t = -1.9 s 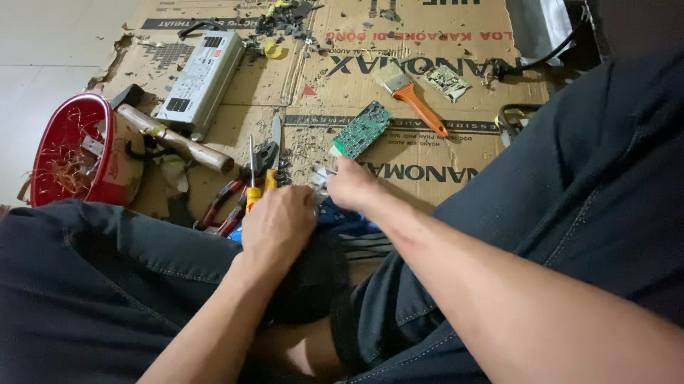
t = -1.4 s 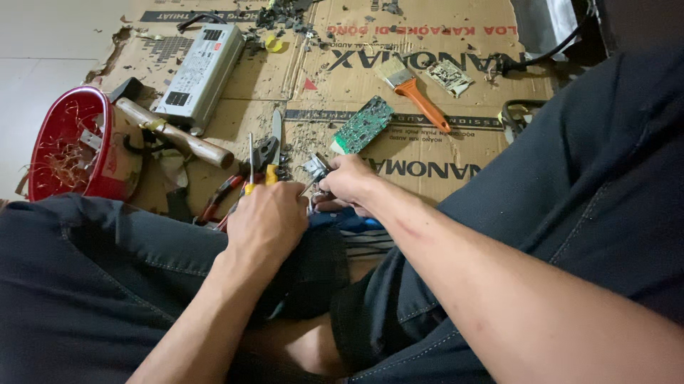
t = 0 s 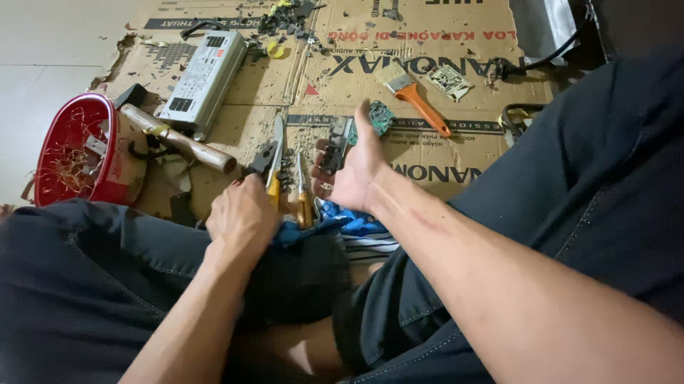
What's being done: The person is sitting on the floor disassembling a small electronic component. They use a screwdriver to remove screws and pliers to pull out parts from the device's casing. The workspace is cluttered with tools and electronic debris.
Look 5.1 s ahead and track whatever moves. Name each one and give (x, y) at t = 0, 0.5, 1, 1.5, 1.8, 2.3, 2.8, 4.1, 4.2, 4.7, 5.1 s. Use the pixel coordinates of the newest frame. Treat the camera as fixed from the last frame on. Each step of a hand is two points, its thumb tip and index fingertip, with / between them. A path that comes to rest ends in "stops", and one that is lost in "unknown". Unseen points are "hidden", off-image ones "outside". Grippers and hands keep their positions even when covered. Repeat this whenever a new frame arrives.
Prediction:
yellow and red screwdriver: (242, 183) (316, 199) (328, 208) (328, 213) (329, 212) (313, 205) (331, 210) (328, 192) (332, 195) (332, 201) (309, 199)
small black and metal electronic component: (337, 146) (352, 154) (351, 153) (350, 153) (349, 151) (344, 136) (349, 135) (361, 122) (359, 123) (355, 127) (353, 131)
left hand: (262, 203)/(259, 199) (322, 215)/(329, 195) (330, 225)/(342, 200) (332, 228)/(340, 202) (333, 224)/(338, 202) (325, 198)/(332, 186) (342, 212)/(329, 205) (330, 179)/(345, 191) (331, 182)/(351, 194) (327, 190)/(349, 204) (319, 199)/(304, 214)
right hand: (367, 101)/(317, 145) (369, 125)/(345, 139) (369, 123)/(344, 140) (366, 124)/(340, 142) (361, 123)/(338, 144) (351, 110)/(336, 135) (359, 103)/(345, 122) (376, 91)/(354, 111) (378, 93)/(354, 114) (374, 96)/(349, 119) (367, 103)/(341, 124)

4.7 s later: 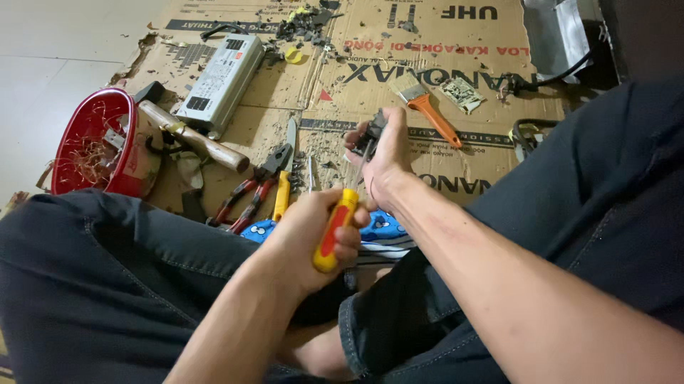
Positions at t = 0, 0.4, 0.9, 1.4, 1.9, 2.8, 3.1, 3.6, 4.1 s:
yellow and red screwdriver: (346, 205) (323, 201) (321, 222) (287, 197) (281, 197) (294, 184) (295, 204) (277, 197) (273, 190)
small black and metal electronic component: (370, 134) (367, 138) (364, 138) (345, 140) (340, 162) (342, 145) stops
left hand: (340, 194)/(362, 209) (332, 203)/(316, 217) (343, 196)/(342, 202) (307, 196)/(302, 192) (288, 206)/(292, 196) (291, 194)/(302, 186) (319, 206)/(318, 187) (283, 184)/(277, 199) (286, 180)/(279, 202)
right hand: (390, 105)/(364, 126) (383, 111)/(356, 130) (389, 105)/(359, 123) (356, 122)/(349, 134) (340, 124)/(326, 140) (348, 115)/(343, 128) (337, 118)/(333, 133) (332, 127)/(331, 145) (348, 116)/(348, 135)

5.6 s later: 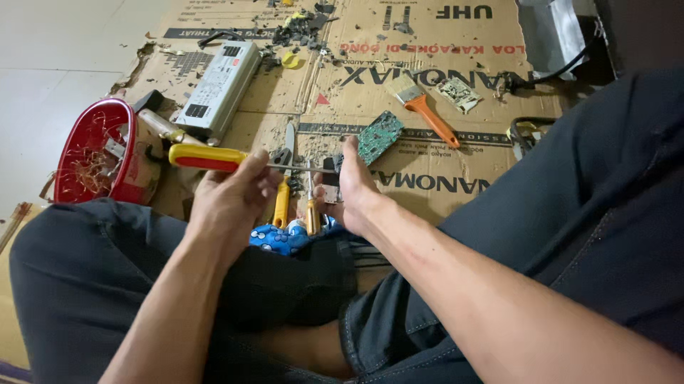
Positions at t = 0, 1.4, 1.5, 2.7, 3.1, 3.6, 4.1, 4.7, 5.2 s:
yellow and red screwdriver: (242, 161) (238, 169) (233, 166) (225, 173) (230, 173) (238, 176) (251, 211) (263, 196) (301, 210)
small black and metal electronic component: (332, 176) (322, 187) (318, 188) (316, 188) (315, 190) (321, 190) (321, 196) (338, 145) (351, 141)
left hand: (264, 153)/(248, 157) (297, 173)/(293, 172) (292, 169)/(285, 177) (299, 173)/(301, 184) (292, 175)/(291, 183) (292, 169)/(301, 191) (296, 210)/(287, 222) (270, 204)/(257, 207) (296, 189)/(322, 215)
right hand: (359, 135)/(325, 164) (336, 159)/(313, 181) (332, 160)/(301, 185) (331, 157)/(298, 187) (327, 148)/(301, 184) (323, 160)/(312, 184) (307, 182)/(308, 183) (346, 93)/(334, 113) (352, 106)/(331, 146)

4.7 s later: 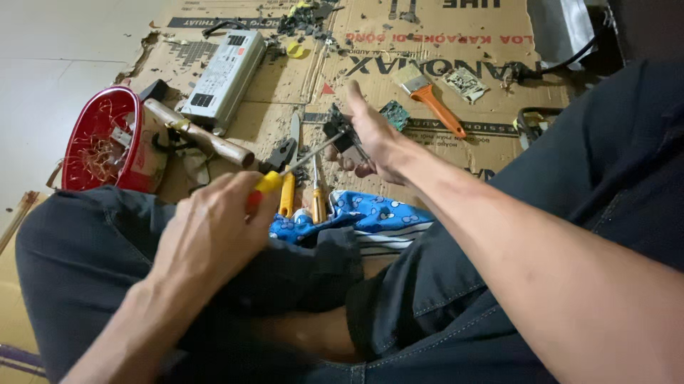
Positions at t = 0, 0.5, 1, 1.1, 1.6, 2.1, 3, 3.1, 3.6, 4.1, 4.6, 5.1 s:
yellow and red screwdriver: (269, 183) (307, 197) (315, 202) (313, 204) (300, 189) (289, 184) (319, 184) (322, 185) (339, 190) (326, 192) (300, 190) (297, 191)
small black and metal electronic component: (343, 133) (356, 130) (352, 131) (351, 132) (354, 137) (354, 135) (362, 140) (362, 141) (373, 130) (372, 129) (356, 141) (353, 143)
left hand: (277, 191)/(263, 194) (303, 176)/(328, 202) (315, 186)/(328, 214) (310, 193)/(329, 210) (309, 188)/(296, 193) (297, 200)/(281, 196) (330, 186)/(328, 203) (332, 189)/(331, 205) (351, 184)/(361, 203) (337, 189)/(335, 201) (310, 193)/(305, 188) (309, 194)/(299, 186)
right hand: (352, 79)/(339, 102) (358, 94)/(336, 134) (352, 96)/(337, 140) (346, 92)/(332, 137) (348, 100)/(339, 142) (351, 97)/(338, 140) (376, 105)/(349, 137) (376, 106)/(349, 139) (395, 104)/(359, 123) (399, 106)/(358, 125) (376, 99)/(356, 124) (374, 100)/(355, 126)

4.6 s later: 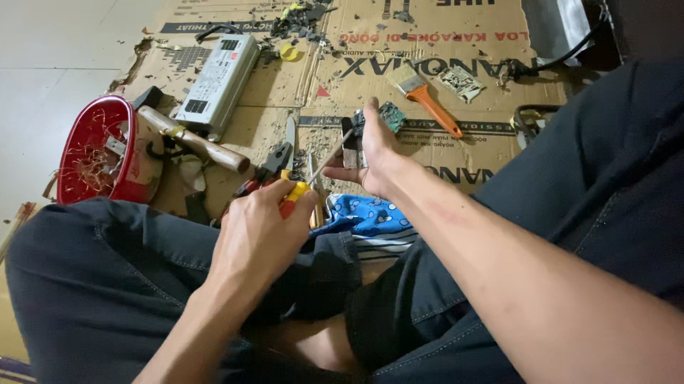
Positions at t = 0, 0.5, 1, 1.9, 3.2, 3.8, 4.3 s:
left hand: (308, 195)/(304, 190) (307, 197)/(297, 189) (310, 200)/(303, 193) (305, 194)/(304, 192) (297, 178)/(315, 200) (310, 200)/(307, 198) (305, 204)/(298, 195)
right hand: (373, 99)/(354, 124) (370, 100)/(352, 126) (369, 100)/(361, 127) (367, 90)/(350, 129) (344, 93)/(327, 141) (347, 101)/(331, 149) (343, 97)/(328, 137)

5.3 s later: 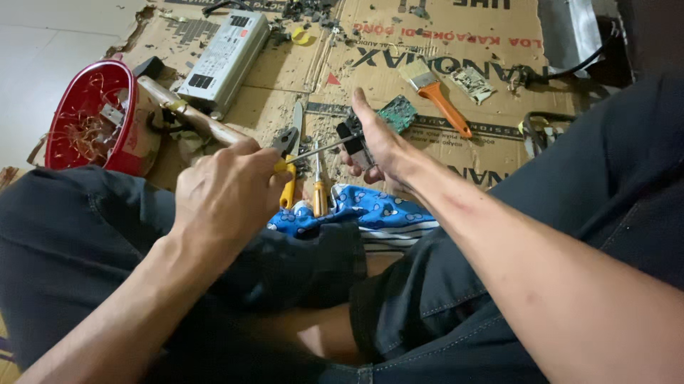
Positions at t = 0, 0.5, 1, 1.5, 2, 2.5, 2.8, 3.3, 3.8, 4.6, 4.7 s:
yellow and red screwdriver: (278, 166) (288, 179) (305, 182) (333, 182) (334, 183) (336, 178) (335, 183) (351, 180) (363, 179) (294, 178) (293, 177)
small black and metal electronic component: (355, 142) (359, 137) (371, 128) (377, 124) (379, 122) (378, 119) (378, 123) (377, 125) (388, 118) (360, 135) (358, 134)
left hand: (284, 174)/(275, 178) (299, 197)/(284, 176) (318, 161)/(322, 195) (345, 174)/(344, 205) (345, 171)/(345, 210) (352, 171)/(356, 212) (347, 175)/(344, 205) (360, 172)/(363, 208) (369, 171)/(372, 201) (309, 184)/(293, 184) (304, 182)/(291, 186)
right hand: (358, 86)/(334, 142) (371, 84)/(342, 130) (388, 92)/(350, 125) (403, 98)/(371, 121) (412, 111)/(364, 122) (410, 110)/(362, 122) (414, 102)/(363, 124) (406, 105)/(363, 121) (423, 106)/(370, 118) (359, 113)/(350, 126) (359, 117)/(349, 129)

